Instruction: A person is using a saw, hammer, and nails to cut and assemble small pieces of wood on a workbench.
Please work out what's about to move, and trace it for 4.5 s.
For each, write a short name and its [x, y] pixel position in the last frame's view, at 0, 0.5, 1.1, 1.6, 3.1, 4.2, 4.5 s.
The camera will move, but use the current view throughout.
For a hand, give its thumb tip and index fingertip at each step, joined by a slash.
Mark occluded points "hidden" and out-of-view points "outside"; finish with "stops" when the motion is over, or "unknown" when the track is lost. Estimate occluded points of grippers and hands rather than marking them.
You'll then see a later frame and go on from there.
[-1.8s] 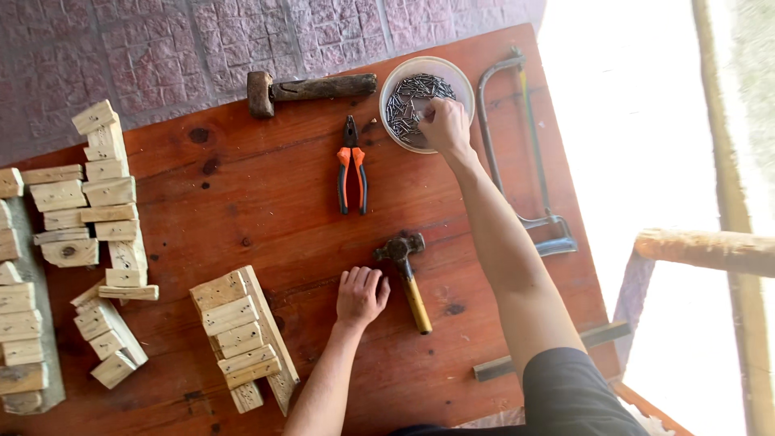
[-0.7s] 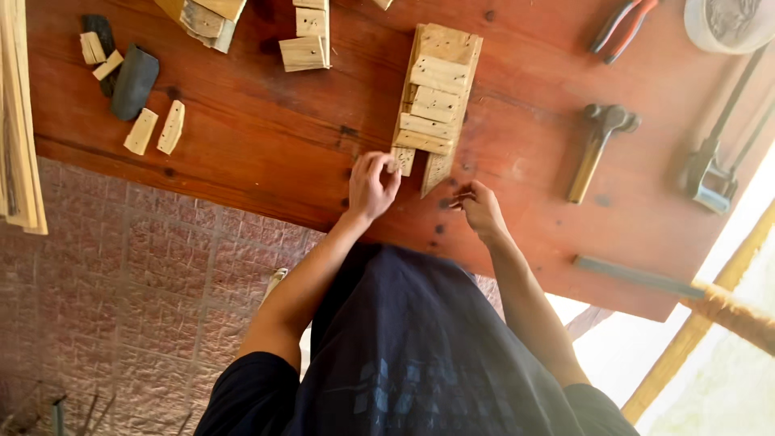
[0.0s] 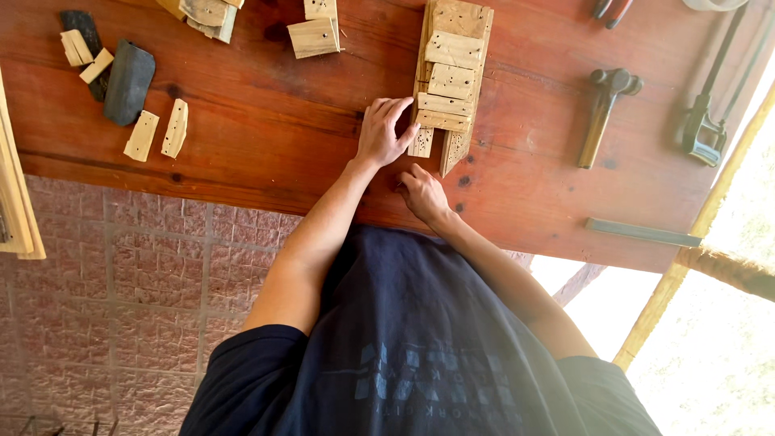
ball-peen hammer with yellow handle: [603, 111] [603, 111] [603, 111] [603, 111] [603, 111] [615, 103] [551, 146]
left hand: [416, 126]/[413, 100] [418, 127]/[414, 101] [418, 128]/[413, 102] [419, 126]/[414, 101] [537, 172]/[550, 159] [557, 174]/[554, 171] [455, 144]/[451, 151]
right hand: [400, 191]/[404, 180] [424, 134]/[424, 135] [433, 118]/[430, 115] [423, 118]/[419, 116] [563, 163]/[564, 158] [590, 137]/[606, 130] [541, 167]/[544, 163]

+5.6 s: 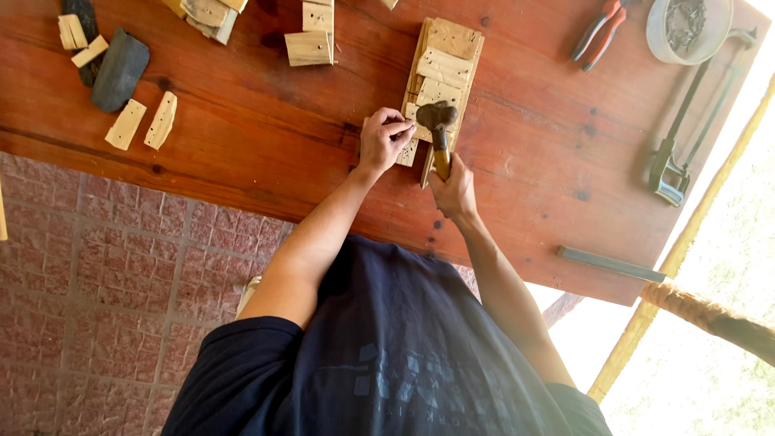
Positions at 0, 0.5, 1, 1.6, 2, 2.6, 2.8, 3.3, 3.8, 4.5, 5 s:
ball-peen hammer with yellow handle: [440, 140] [430, 143] [438, 143] [426, 145] [431, 147] [487, 208] [499, 198] [529, 124] [529, 120] [554, 36] [557, 36]
left hand: [414, 129]/[415, 127] [412, 129]/[413, 125] [413, 129]/[414, 123] [412, 134]/[407, 120] [412, 136]/[408, 121] [419, 130]/[415, 125] [446, 162]/[449, 151] [506, 167]/[513, 159] [503, 168]/[508, 159] [487, 170]/[491, 175] [491, 168]/[492, 172]
right hand: [435, 175]/[438, 170] [431, 178]/[436, 174] [432, 180]/[437, 175] [423, 180]/[428, 174] [427, 181]/[428, 178] [470, 234]/[471, 224] [485, 219]/[487, 211] [515, 151]/[531, 135] [512, 148]/[502, 157] [531, 69]/[524, 82] [516, 100]/[509, 130]

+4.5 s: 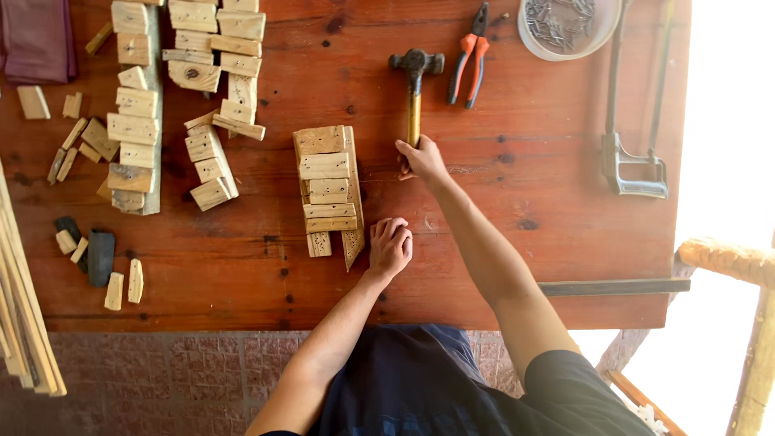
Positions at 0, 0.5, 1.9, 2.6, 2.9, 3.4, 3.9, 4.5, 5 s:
hacksaw: [638, 97] [638, 97] [638, 97] [638, 97] [638, 97] [638, 97] [638, 97] [641, 86] [765, 136]
long dark flat bar: [612, 287] [612, 287] [612, 287] [612, 287] [612, 287] [609, 280] [593, 280] [595, 280] [595, 271]
left hand: [403, 235]/[407, 240] [405, 233]/[407, 237] [395, 326]/[390, 333] [556, 346]/[553, 356] [595, 353]/[590, 362] [671, 303]/[669, 295] [681, 292]/[680, 280] [670, 270]/[655, 270] [669, 269]/[658, 271]
right hand: [400, 135]/[405, 145] [393, 169]/[403, 196] [436, 334]/[437, 334] [598, 410]/[594, 406] [642, 420]/[635, 415] [696, 364]/[689, 361] [693, 269]/[689, 264] [631, 184]/[630, 169] [752, 222]/[772, 221]

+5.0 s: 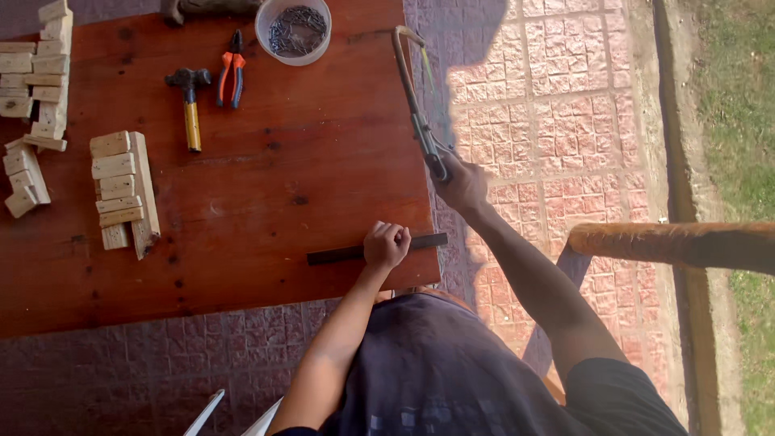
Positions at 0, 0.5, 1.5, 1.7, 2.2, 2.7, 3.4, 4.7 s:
hacksaw: [420, 107] [498, 237] [471, 235] [473, 239] [473, 239] [467, 227] [470, 231] [473, 235]
left hand: [408, 231]/[403, 236] [439, 254]/[433, 244] stops
right hand: [432, 175]/[442, 171] [486, 310]/[483, 321] [465, 311]/[465, 323] [463, 315]/[464, 328] [464, 320]/[465, 334] [460, 302]/[462, 312] [464, 307]/[464, 319] [467, 317]/[465, 330]

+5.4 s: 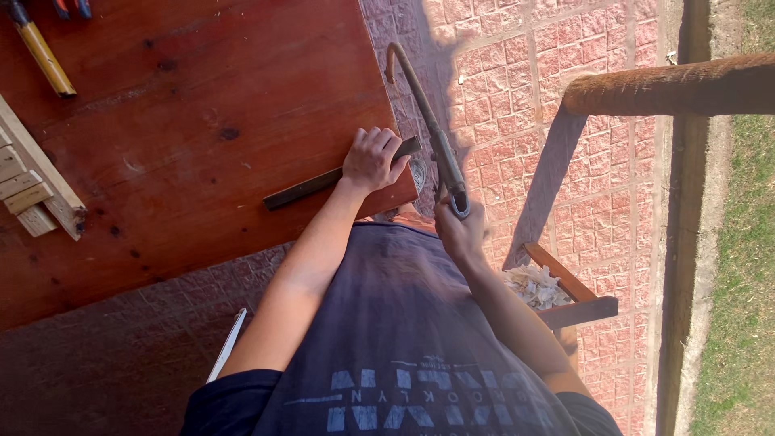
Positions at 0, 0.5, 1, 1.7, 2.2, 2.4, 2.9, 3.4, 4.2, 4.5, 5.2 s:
hacksaw: [430, 127] [438, 139] [437, 136] [441, 146] [428, 123] [439, 150] [436, 139] [411, 95] [422, 109] [434, 128] [436, 130]
right hand: [435, 208]/[435, 220] [447, 220]/[449, 233] [446, 225]/[446, 237] [455, 236]/[457, 248] [436, 199]/[438, 211] [449, 239]/[451, 246] [449, 223]/[448, 229] [417, 134]/[417, 147] [434, 168]/[438, 183] [445, 201]/[449, 216] [443, 202]/[449, 221]

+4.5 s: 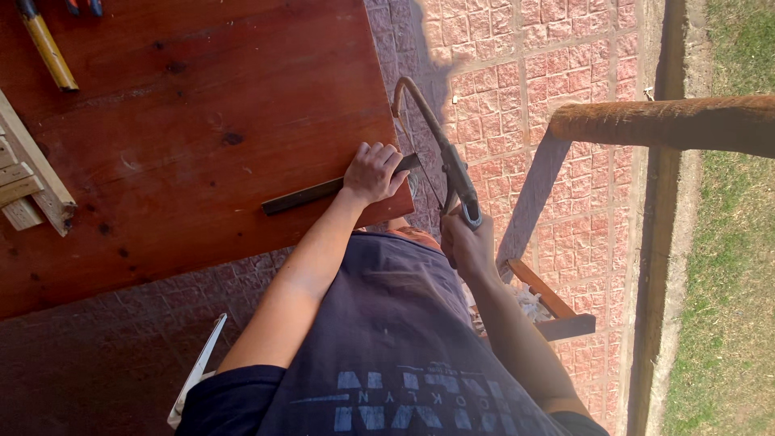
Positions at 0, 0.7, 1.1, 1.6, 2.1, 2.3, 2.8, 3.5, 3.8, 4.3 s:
hacksaw: [436, 148] [437, 149] [427, 134] [445, 163] [439, 149] [423, 115] [428, 129] [428, 121] [441, 157] [421, 113]
right hand: [443, 218]/[446, 232] [440, 218]/[445, 237] [435, 200]/[439, 216] [461, 241]/[467, 254] [445, 201]/[448, 230] [426, 173]/[428, 196] [437, 199]/[438, 223] [428, 185]/[427, 202] [450, 227]/[454, 248] [429, 180]/[432, 195]

